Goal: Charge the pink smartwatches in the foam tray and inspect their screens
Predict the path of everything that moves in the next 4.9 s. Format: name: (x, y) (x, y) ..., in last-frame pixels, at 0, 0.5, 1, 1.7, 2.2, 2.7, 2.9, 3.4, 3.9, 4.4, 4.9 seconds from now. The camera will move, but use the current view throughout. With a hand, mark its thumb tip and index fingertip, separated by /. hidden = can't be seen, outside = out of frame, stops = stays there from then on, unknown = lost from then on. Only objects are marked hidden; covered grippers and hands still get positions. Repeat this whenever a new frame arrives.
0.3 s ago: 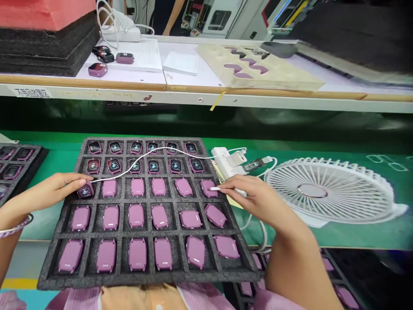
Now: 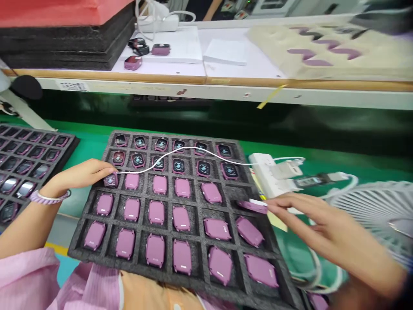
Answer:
white charging cable: (181, 148) (174, 149) (189, 141) (189, 136) (190, 137) (185, 137) (190, 138) (195, 129) (191, 132) (188, 132) (184, 140)
white charging cable: (323, 280) (296, 265) (319, 195) (315, 193) (319, 195) (308, 199) (311, 199) (309, 198) (263, 231) (293, 203) (262, 223)
pink smartwatch: (253, 206) (237, 198) stops
left hand: (117, 171)/(116, 178) (117, 167)/(114, 168) (131, 182)/(135, 174) (134, 171)/(135, 175) (135, 172)/(136, 177) (148, 176)/(149, 177) (159, 190)/(164, 188) (162, 174)/(162, 175) (162, 177)/(163, 185) (160, 178)/(165, 183) (126, 146)/(126, 144)
right hand: (268, 204)/(261, 208) (247, 198)/(240, 194) (252, 192)/(242, 191) (253, 188)/(241, 183) (228, 194)/(217, 198) (224, 187)/(214, 186) (221, 189)/(213, 189) (220, 186)/(215, 192) (196, 190)/(189, 195) (190, 181)/(185, 185) (190, 182)/(183, 183)

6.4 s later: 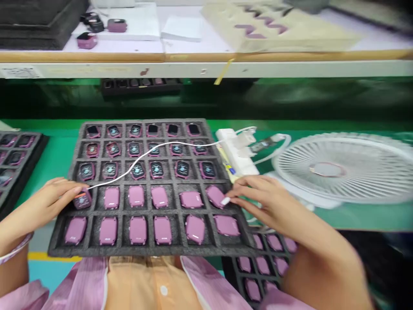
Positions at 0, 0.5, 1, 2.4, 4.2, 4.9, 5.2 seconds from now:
white charging cable: (161, 144) (156, 151) (160, 140) (156, 137) (163, 131) (151, 175) (159, 187)
white charging cable: (253, 220) (258, 225) (262, 229) (256, 231) (249, 167) (231, 211) (223, 215)
left hand: (86, 191)/(90, 192) (82, 189)/(85, 191) (113, 203)/(118, 198) (117, 191)/(114, 200) (136, 186)/(138, 196) (62, 206)/(64, 208) (74, 242)/(80, 244)

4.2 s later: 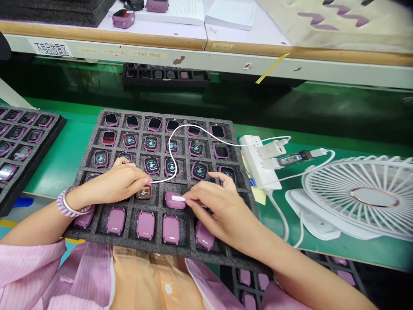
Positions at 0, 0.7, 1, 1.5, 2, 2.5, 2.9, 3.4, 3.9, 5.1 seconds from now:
dark foam tray: (161, 181) (161, 181) (161, 181) (161, 181) (161, 179) (162, 164) (163, 156) stops
white charging cable: (187, 125) (174, 170) (175, 184) (179, 170) (182, 174) (181, 152) (177, 149) (178, 158) (184, 145) hidden
white charging cable: (290, 177) (252, 221) (244, 223) (251, 221) (253, 220) (286, 166) (289, 170) (290, 173) (296, 171) (299, 246)
pink smartwatch: (143, 192) (148, 166) stops
pink smartwatch: (175, 201) (172, 193) (173, 194) (172, 193) (172, 196) (172, 181) (176, 171) stops
pink smartwatch: (85, 218) (85, 218) (85, 218) (85, 218) (85, 218) (85, 218) (85, 218) (94, 190) (94, 191) hidden
pink smartwatch: (238, 231) (238, 231) (238, 231) (238, 231) (238, 231) (238, 231) (238, 231) (238, 231) (238, 231) (237, 197)
left hand: (150, 180)/(149, 190) (78, 188)/(80, 190) (83, 224)/(89, 227) (84, 208)/(89, 209) (89, 202)/(90, 202) (96, 184)/(96, 185) (92, 179)/(93, 179) (94, 195)/(102, 188) (93, 184)/(103, 182) unknown
right hand: (192, 194)/(184, 202) (185, 187)/(180, 190) (182, 190)/(178, 191) (184, 188)/(180, 191) (184, 187)/(181, 192) (181, 171)/(180, 178) (184, 163)/(183, 170) (184, 164)/(183, 171) (185, 162)/(183, 169) (265, 185)/(250, 189)

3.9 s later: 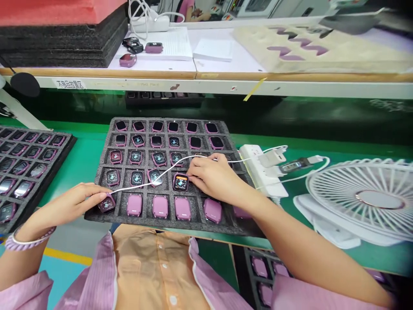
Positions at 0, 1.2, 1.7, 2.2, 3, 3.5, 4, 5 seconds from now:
white charging cable: (187, 158) hidden (188, 159) (184, 160) (195, 142) (189, 145) (186, 145) (194, 142)
white charging cable: (294, 179) (312, 254) (292, 264) (285, 256) (295, 245) (290, 191) (292, 232) (305, 246)
pink smartwatch: (160, 207) (160, 207) (160, 207) (160, 207) (160, 207) (160, 207) (160, 207) (156, 199)
pink smartwatch: (212, 210) (212, 210) (212, 210) (212, 210) (212, 210) (223, 216) (213, 211) (214, 213)
pink smartwatch: (241, 212) (253, 206) (260, 225) (249, 220) (249, 214) stops
right hand: (189, 173)/(188, 180) (269, 193)/(255, 198) (273, 219)/(256, 215) (257, 210)/(247, 210) (271, 195)/(262, 199) (238, 212)/(232, 215) (227, 205)/(220, 206) (232, 195)/(228, 203)

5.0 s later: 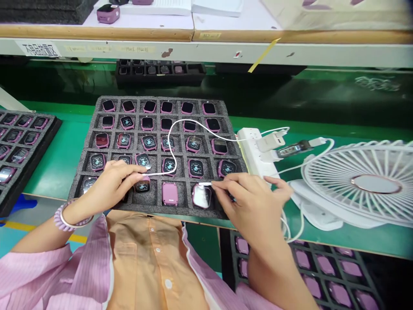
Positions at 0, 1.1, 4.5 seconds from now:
dark foam tray: (159, 152) (159, 152) (133, 149)
white charging cable: (287, 228) (247, 221) hidden
pink smartwatch: (148, 123) (148, 123) (135, 119)
pink smartwatch: (166, 124) (166, 124) (145, 133)
pink smartwatch: (102, 139) (102, 139) (104, 101)
pink smartwatch: (124, 140) (124, 140) (114, 111)
pink smartwatch: (148, 142) (148, 142) (117, 126)
pink smartwatch: (167, 143) (167, 143) (126, 140)
pink smartwatch: (193, 144) (193, 144) (140, 156)
pink smartwatch: (219, 146) (219, 146) (152, 176)
pink smartwatch: (97, 161) (97, 161) (84, 107)
pink smartwatch: (124, 160) (124, 160) (92, 118)
pink smartwatch: (143, 162) (143, 162) (101, 132)
pink smartwatch: (168, 165) (168, 165) (111, 146)
pink smartwatch: (196, 168) (196, 168) (116, 164)
pink smartwatch: (226, 168) (226, 168) (131, 185)
pink smartwatch: (89, 185) (89, 185) (53, 111)
pink smartwatch: (142, 184) (145, 196) (83, 138)
pink smartwatch: (170, 194) (172, 196) (89, 153)
pink smartwatch: (201, 196) hidden (100, 170)
pink smartwatch: (236, 197) (236, 197) (110, 192)
left hand: (142, 176)/(147, 174) (149, 187)/(147, 193) (54, 187)/(52, 177)
right hand: (220, 179)/(215, 187) (183, 185)/(176, 189) (194, 150)/(188, 160)

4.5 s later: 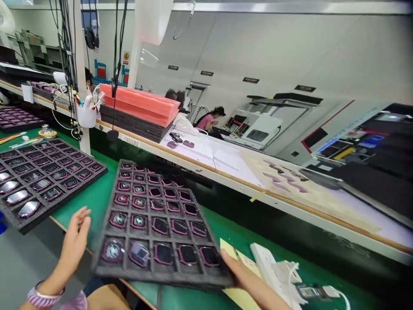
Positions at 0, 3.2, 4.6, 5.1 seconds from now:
dark foam tray: (158, 215) (176, 242) (179, 231) (179, 231)
pink smartwatch: (170, 193) (186, 262) stops
pink smartwatch: (173, 207) (162, 251) stops
pink smartwatch: (152, 171) (230, 259) hidden hidden
pink smartwatch: (154, 179) (208, 245) stops
pink smartwatch: (156, 191) (182, 233) stops
pink smartwatch: (157, 205) (165, 226) stops
pink smartwatch: (161, 226) (143, 215) (143, 215) hidden
pink smartwatch: (164, 254) (124, 206) hidden hidden
pink smartwatch: (139, 169) (222, 231) hidden hidden
pink smartwatch: (139, 177) (201, 222) hidden hidden
pink smartwatch: (139, 189) (184, 213) (185, 212) hidden
pink smartwatch: (139, 202) (167, 206) (168, 205) hidden
pink smartwatch: (139, 221) (150, 199) hidden hidden
pink smartwatch: (139, 253) (136, 189) hidden (144, 184)
pink smartwatch: (127, 165) (219, 212) hidden hidden
pink smartwatch: (125, 175) (201, 205) hidden hidden
pink smartwatch: (124, 186) (185, 198) hidden hidden
pink smartwatch: (121, 200) (170, 192) hidden hidden
pink smartwatch: (118, 220) (155, 186) (188, 185) (203, 187)
pink smartwatch: (113, 251) (140, 178) (174, 178) (184, 180)
left hand: (89, 217)/(87, 206) (124, 174)/(129, 175) (176, 182)/(177, 177) (192, 185)/(190, 173)
right hand: (219, 245)/(207, 254) (271, 269)/(237, 256) (191, 182)/(188, 178) (212, 188)/(203, 177)

